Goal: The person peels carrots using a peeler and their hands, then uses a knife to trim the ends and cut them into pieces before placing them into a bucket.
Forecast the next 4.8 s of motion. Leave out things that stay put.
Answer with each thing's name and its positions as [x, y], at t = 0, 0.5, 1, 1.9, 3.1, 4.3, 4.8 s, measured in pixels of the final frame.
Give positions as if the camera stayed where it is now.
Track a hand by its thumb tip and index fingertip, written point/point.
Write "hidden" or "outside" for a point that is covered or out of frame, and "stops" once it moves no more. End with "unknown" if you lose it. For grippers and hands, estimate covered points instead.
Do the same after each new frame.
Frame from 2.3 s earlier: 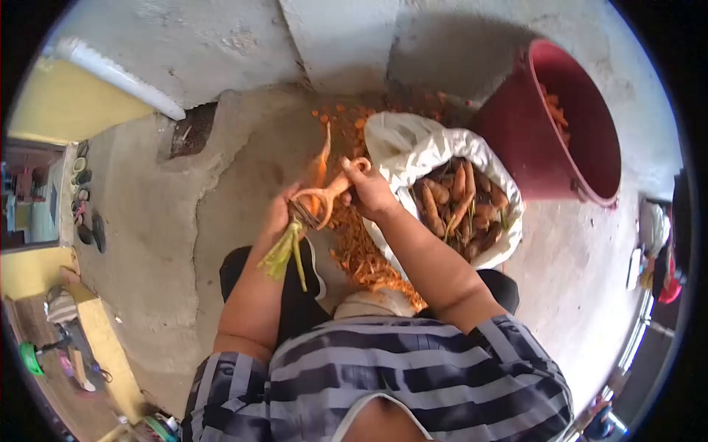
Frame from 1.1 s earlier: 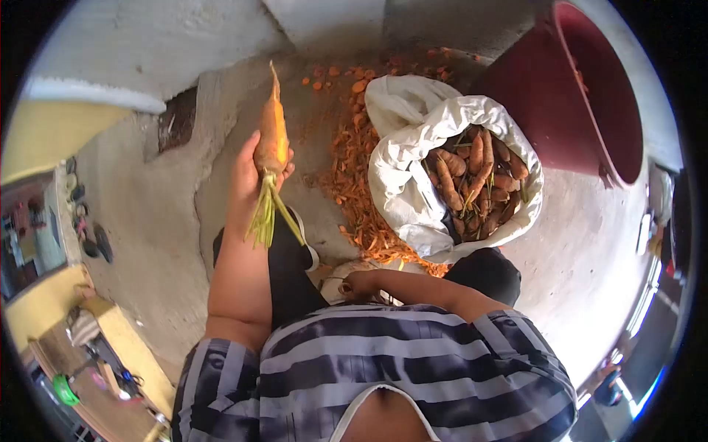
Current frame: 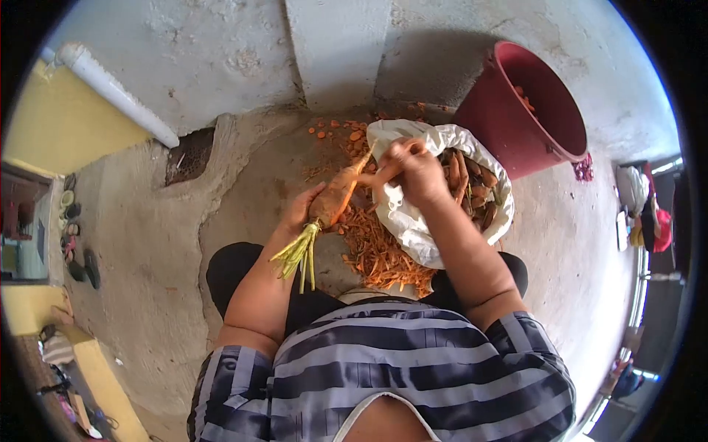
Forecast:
large carrot with green stalks: [336, 194] [322, 201] [324, 206] [320, 211] [332, 212] [350, 223] [371, 242]
orange Y-shaped peeler: [382, 173] [405, 127] [396, 139] [322, 211] [343, 206] [370, 225] [407, 250]
left hand: [322, 184]/[342, 193] [306, 189]/[328, 201] [312, 192]/[328, 204] [313, 193]/[330, 200] [324, 191]/[340, 200] [348, 198]/[362, 209] [374, 213]/[382, 226]
right hand: [391, 145]/[393, 148] [418, 105]/[424, 110] [404, 117]/[412, 123] [319, 181]/[327, 179] [345, 174]/[352, 170] [369, 194]/[377, 196] [417, 224]/[422, 226]

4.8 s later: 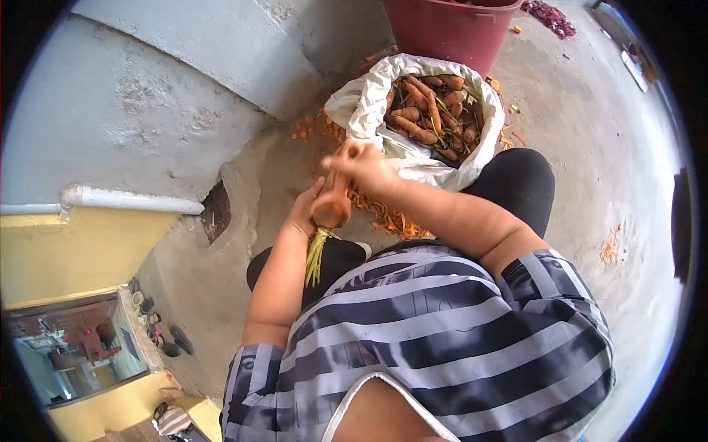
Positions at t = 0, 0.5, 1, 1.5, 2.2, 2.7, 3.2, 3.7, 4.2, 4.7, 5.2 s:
large carrot with green stalks: [333, 201] [328, 209] [333, 199] [340, 205] [334, 202] [336, 212] [335, 214] [329, 214] [297, 165] [300, 147] [322, 149]
orange Y-shaped peeler: [336, 191] [350, 138] [369, 120] [383, 122] [377, 118] [380, 122] [377, 124] [395, 120] [405, 103] stops
left hand: [319, 177]/[339, 183] [314, 194]/[338, 207] [318, 185]/[339, 194] [328, 190]/[347, 199] [323, 189]/[344, 200] [325, 196]/[346, 209] [321, 200]/[345, 213] [311, 201]/[344, 199] [282, 152]/[300, 151] [309, 143]/[307, 140] [330, 164]/[320, 148]
right hand: [327, 165]/[341, 163] [352, 117]/[362, 124] [368, 94]/[375, 102] [381, 96]/[388, 100] [379, 92]/[384, 96] [379, 97]/[385, 100] [378, 99]/[383, 104] [400, 101]/[406, 101] [424, 90]/[421, 104] [423, 150]/[426, 146] [394, 160]/[407, 146]

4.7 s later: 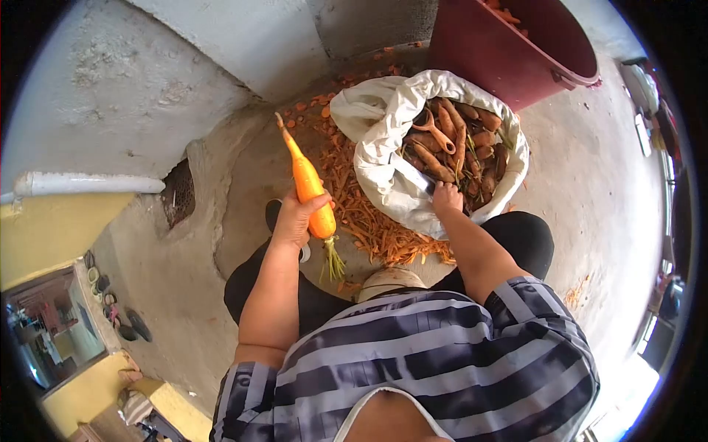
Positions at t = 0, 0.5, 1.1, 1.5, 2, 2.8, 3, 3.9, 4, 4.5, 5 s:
large carrot with green stalks: [312, 196] [341, 202] [355, 236] [354, 241] [304, 221] [318, 211] [314, 213] [379, 276] [381, 279] [380, 266] [379, 287]
broad-bladed knife: [414, 176] [424, 186] [362, 174] [353, 180] [372, 214] [317, 199] [314, 194] [362, 200] [357, 203] [362, 191] [357, 198]
left hand: [327, 196]/[320, 182] [349, 226]/[338, 200] [352, 252]/[347, 231] [355, 262]/[352, 233] [319, 216]/[307, 199] [304, 194]/[318, 195] [297, 193]/[318, 192] [388, 296]/[379, 269] [390, 303]/[385, 275] [390, 285]/[369, 263] [404, 298]/[392, 270]
right hand: [439, 193]/[442, 187] [419, 222]/[434, 203] [360, 253]/[388, 222] [352, 242]/[373, 227] [374, 256]/[397, 232] [335, 246]/[353, 234] [338, 251]/[344, 222] [398, 299]/[399, 252] [401, 305]/[401, 259] [398, 278]/[400, 246] [400, 284]/[401, 247]

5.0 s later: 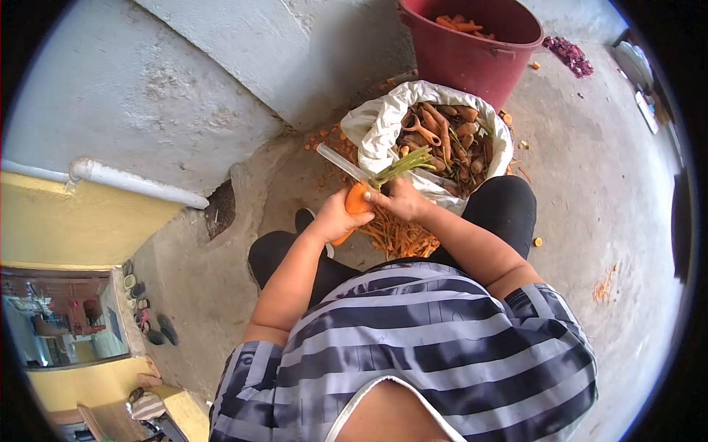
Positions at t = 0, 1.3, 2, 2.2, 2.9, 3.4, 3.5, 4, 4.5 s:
large carrot with green stalks: [353, 207] [351, 217] [351, 218] [352, 215] [353, 215] [353, 209] [350, 203] [338, 118] [477, 22]
broad-bladed knife: [351, 169] [359, 169] [347, 177] [355, 169] [334, 203] [340, 197] [330, 210] [379, 202] [399, 200]
left hand: [372, 213]/[364, 197] [343, 195]/[364, 203] [344, 196]/[365, 202] [346, 193]/[366, 200] [345, 193]/[360, 196] [342, 191]/[359, 191] [337, 191]/[355, 193] [335, 94]/[336, 90] [441, 100]/[436, 106]
right hand: [365, 197]/[372, 183] [364, 204]/[388, 180] [360, 205]/[380, 189] [365, 199]/[386, 184] [354, 226]/[369, 211] [360, 217]/[374, 209] [355, 229]/[368, 219] [391, 208]/[406, 222] [412, 209]/[427, 216]

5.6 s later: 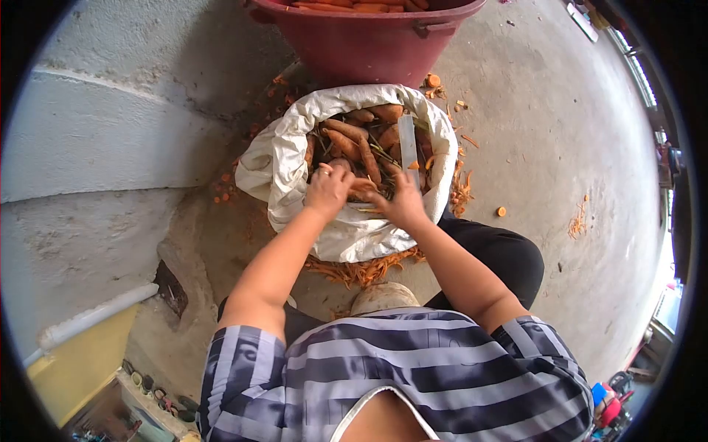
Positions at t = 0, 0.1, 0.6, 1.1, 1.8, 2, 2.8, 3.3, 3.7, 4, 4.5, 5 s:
orange Y-shaped peeler: [356, 185] [364, 196] [393, 227] [402, 225] [351, 305] [324, 346] [370, 272] [375, 276] [360, 303] [360, 324] [387, 267] [357, 332]
short carrot with thin stalk: [344, 145] [344, 145] [344, 143] [275, 153] [309, 313] [311, 354] [330, 349] [339, 345] [343, 350] [346, 348] stops
left hand: [343, 185]/[348, 179] [360, 201]/[363, 194] [346, 135]/[339, 144] [276, 151]/[262, 146] [295, 300]/[312, 299] [301, 338]/[316, 339] [320, 338]/[342, 336] [332, 333]/[351, 331] [337, 336]/[353, 334] [342, 330]/[355, 325] [338, 332]/[354, 325] [336, 326]/[350, 321]
right hand: [373, 197]/[397, 168] [363, 204]/[373, 190] [407, 235]/[409, 226] [410, 229]/[412, 224] [364, 282]/[372, 279] [320, 329]/[332, 321] [387, 243]/[393, 240] [386, 246]/[391, 243] [369, 268]/[374, 266] [363, 290]/[371, 288] [401, 236]/[410, 239] [350, 308]/[371, 298]

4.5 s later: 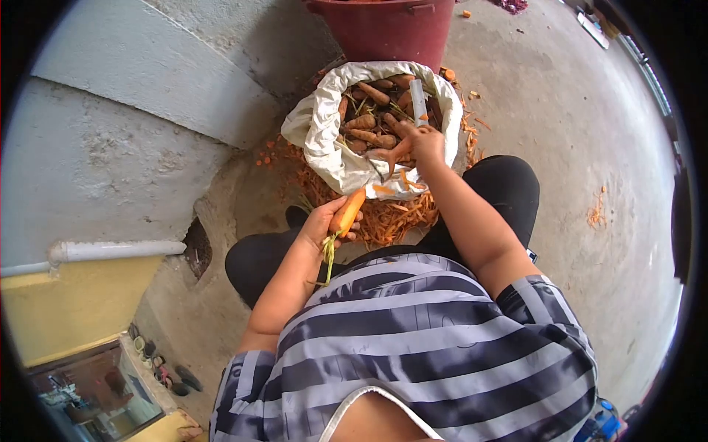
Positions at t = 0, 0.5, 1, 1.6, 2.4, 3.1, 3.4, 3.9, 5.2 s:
orange Y-shaped peeler: [392, 155] [361, 195] [360, 194] [384, 157] [375, 168] [387, 164] [360, 203] [370, 181] [398, 168]
short carrot with thin stalk: [347, 212] [347, 211] [350, 211] [350, 209] [349, 209] [354, 215] [353, 220] [354, 220] [371, 208]
left hand: [345, 195]/[360, 198] [343, 187]/[357, 190] [342, 195]/[352, 198] [344, 192]/[359, 196] [346, 193]/[359, 195] [352, 194]/[367, 202] [349, 191]/[362, 202] [354, 196]/[367, 206] [370, 189]/[382, 198]
right hand: [400, 123]/[409, 132] [356, 158]/[375, 164] [358, 155]/[371, 152] [390, 124]/[401, 130] [374, 133]/[387, 135] [387, 137]/[398, 133] [351, 168]/[363, 161] [368, 146]/[381, 146] [397, 138]/[409, 143]

